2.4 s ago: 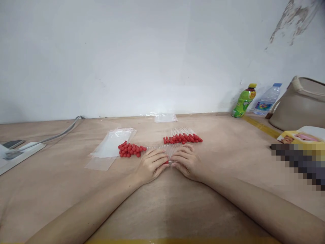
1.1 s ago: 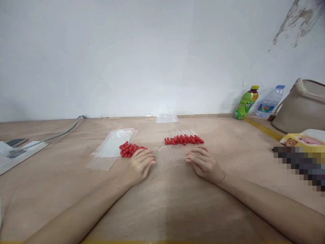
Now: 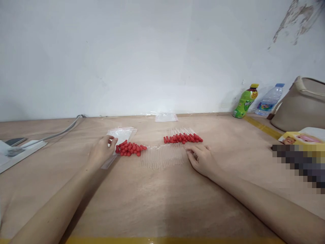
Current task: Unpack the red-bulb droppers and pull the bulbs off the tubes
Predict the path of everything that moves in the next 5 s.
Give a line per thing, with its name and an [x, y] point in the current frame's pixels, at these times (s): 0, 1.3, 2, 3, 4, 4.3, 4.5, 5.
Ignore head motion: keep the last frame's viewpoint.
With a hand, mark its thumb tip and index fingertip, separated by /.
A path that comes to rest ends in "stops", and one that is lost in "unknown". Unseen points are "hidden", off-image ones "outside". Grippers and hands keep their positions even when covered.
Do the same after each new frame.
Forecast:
red rubber bulb: [165, 140] [158, 144] [164, 163] [165, 174] [153, 160] [154, 160] [162, 160] [175, 165]
clear dropper tube: hidden [161, 135] [174, 163] [173, 174] [184, 153] hidden hidden hidden
left hand: [118, 139]/[116, 140] [155, 147]/[154, 148] [164, 168]/[167, 160] [168, 176]/[170, 173] [161, 168]/[153, 165] [155, 161]/[156, 163] [162, 163]/[165, 157] [169, 170]/[172, 165]
right hand: [190, 151]/[187, 151] [185, 154]/[185, 142] [179, 164]/[178, 163] [178, 174]/[177, 175] [187, 152]/[186, 152] [182, 157]/[183, 152] [182, 158]/[181, 155] [178, 165]/[176, 164]

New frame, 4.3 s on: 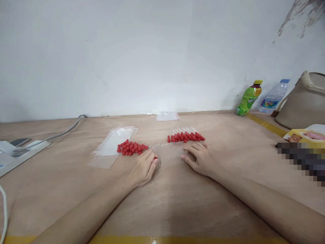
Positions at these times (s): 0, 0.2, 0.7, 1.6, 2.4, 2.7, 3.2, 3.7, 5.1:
red rubber bulb: [155, 159] [163, 159] [177, 164] [203, 143] stops
red rubber bulb: [169, 139] [169, 139] [169, 139] [172, 137] [168, 162] [168, 166] [168, 169] [169, 171] [119, 144]
clear dropper tube: hidden hidden hidden hidden [178, 161] [176, 165] [176, 169] [178, 171] [187, 154]
left hand: [156, 160]/[158, 162] [163, 162]/[166, 156] [170, 169]/[174, 164] [176, 134]/[172, 138] [165, 165]/[167, 159] [171, 168]/[174, 164] [170, 170]/[174, 169] [168, 173]/[171, 171] [115, 138]/[116, 141]
right hand: [184, 156]/[185, 150] [183, 157]/[183, 153] [179, 164]/[177, 163] [203, 143]/[205, 144] [182, 162]/[180, 162] [179, 166]/[178, 167] [179, 169]/[179, 170] [186, 170]/[183, 170] [189, 155]/[189, 151]

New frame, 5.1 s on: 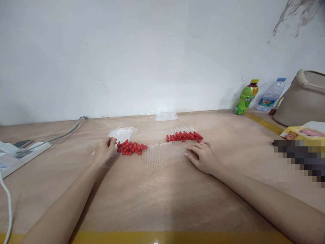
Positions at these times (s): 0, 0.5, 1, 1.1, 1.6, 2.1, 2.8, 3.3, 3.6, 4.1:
red rubber bulb: hidden hidden [178, 133] [178, 133] [164, 143] [165, 163] [166, 167] [166, 170] [158, 162] [121, 136]
clear dropper tube: hidden hidden [177, 128] [178, 128] [173, 136] [175, 163] [174, 167] [174, 170] [186, 155] [190, 144]
left hand: [115, 139]/[116, 141] [157, 143]/[157, 143] [182, 134]/[179, 134] [181, 134]/[179, 135] [164, 145]/[164, 141] [164, 169]/[168, 160] [168, 168]/[172, 164] [166, 171]/[170, 169] [157, 166]/[161, 163] [121, 139]/[122, 132]
right hand: [187, 154]/[187, 150] [190, 153]/[188, 151] [192, 154]/[188, 155] [191, 155]/[187, 156] [190, 151]/[188, 141] [180, 165]/[176, 162] [176, 166]/[173, 167] [179, 169]/[176, 170] [191, 154]/[188, 154] [196, 146]/[195, 147]

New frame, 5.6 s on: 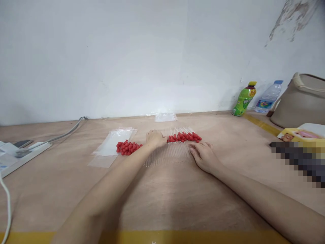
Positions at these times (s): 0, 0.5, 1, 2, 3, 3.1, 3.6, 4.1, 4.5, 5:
red rubber bulb: [167, 140] [159, 140] [166, 162] [167, 167] [145, 147] [131, 136] [123, 140] [125, 141] stops
clear dropper tube: hidden [168, 134] [175, 161] [174, 167] [188, 146] [189, 143] [189, 153] hidden hidden hidden
left hand: [167, 137]/[162, 141] [159, 142]/[157, 144] [164, 165]/[164, 163] [169, 169]/[173, 166] [144, 149]/[147, 145] [131, 140]/[133, 135] [124, 141]/[121, 139] [119, 137]/[119, 137] [165, 142]/[161, 139] [168, 135]/[165, 139]
right hand: [193, 149]/[189, 147] [191, 151]/[189, 144] [179, 163]/[176, 161] [177, 167]/[174, 168] [195, 149]/[191, 146] [195, 147]/[193, 145] [192, 151]/[190, 150] [187, 153]/[188, 150] [192, 149]/[189, 141] [191, 151]/[188, 142]

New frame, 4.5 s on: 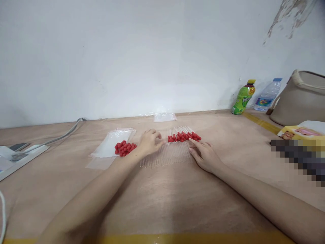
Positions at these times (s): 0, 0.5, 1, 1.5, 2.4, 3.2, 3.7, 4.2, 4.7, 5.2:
red rubber bulb: [171, 139] [166, 137] [158, 151] [174, 166] [174, 168] [191, 156] [206, 140] [202, 143] hidden hidden
clear dropper tube: hidden [168, 130] [163, 140] [169, 164] [168, 168] [158, 158] [149, 150] [151, 157] hidden hidden
left hand: [164, 142]/[160, 140] [167, 135]/[164, 139] [155, 156]/[153, 157] [174, 173]/[170, 171] [167, 168]/[167, 167] [155, 161]/[156, 161] [147, 153]/[152, 148] [157, 160]/[156, 153] [154, 167]/[159, 157] [153, 165]/[158, 153]
right hand: [192, 149]/[189, 140] [191, 151]/[187, 141] [190, 149]/[187, 143] [173, 163]/[174, 163] [174, 168]/[175, 167] [190, 156]/[187, 153] [206, 141]/[207, 139] [202, 141]/[201, 142] [199, 137]/[201, 135] [196, 134]/[196, 133]

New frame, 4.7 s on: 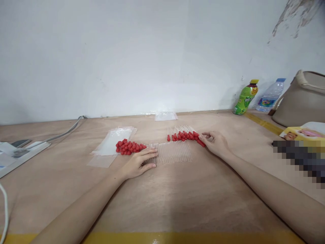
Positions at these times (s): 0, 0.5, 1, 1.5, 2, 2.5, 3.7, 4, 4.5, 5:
red rubber bulb: [200, 137] [197, 133] [178, 156] [177, 156] [176, 163] [176, 164] [205, 140] [197, 143] stops
clear dropper tube: [191, 130] [188, 129] [168, 152] [168, 158] [169, 163] [169, 164] [151, 149] [151, 153] hidden hidden
left hand: [155, 165]/[160, 155] [154, 164]/[159, 152] [160, 158]/[165, 149] [164, 160]/[167, 156] [168, 164]/[170, 161] [167, 165]/[169, 163] [150, 154]/[153, 153] [157, 160]/[154, 155] [152, 152]/[153, 147] [153, 153]/[155, 146]
right hand: [200, 136]/[202, 135] [198, 133]/[197, 133] [185, 156]/[181, 155] [180, 161]/[176, 151] [175, 164]/[172, 161] [179, 166]/[173, 163] [204, 142]/[201, 137] [199, 145]/[199, 145] [199, 136]/[201, 135] [199, 135]/[197, 135]

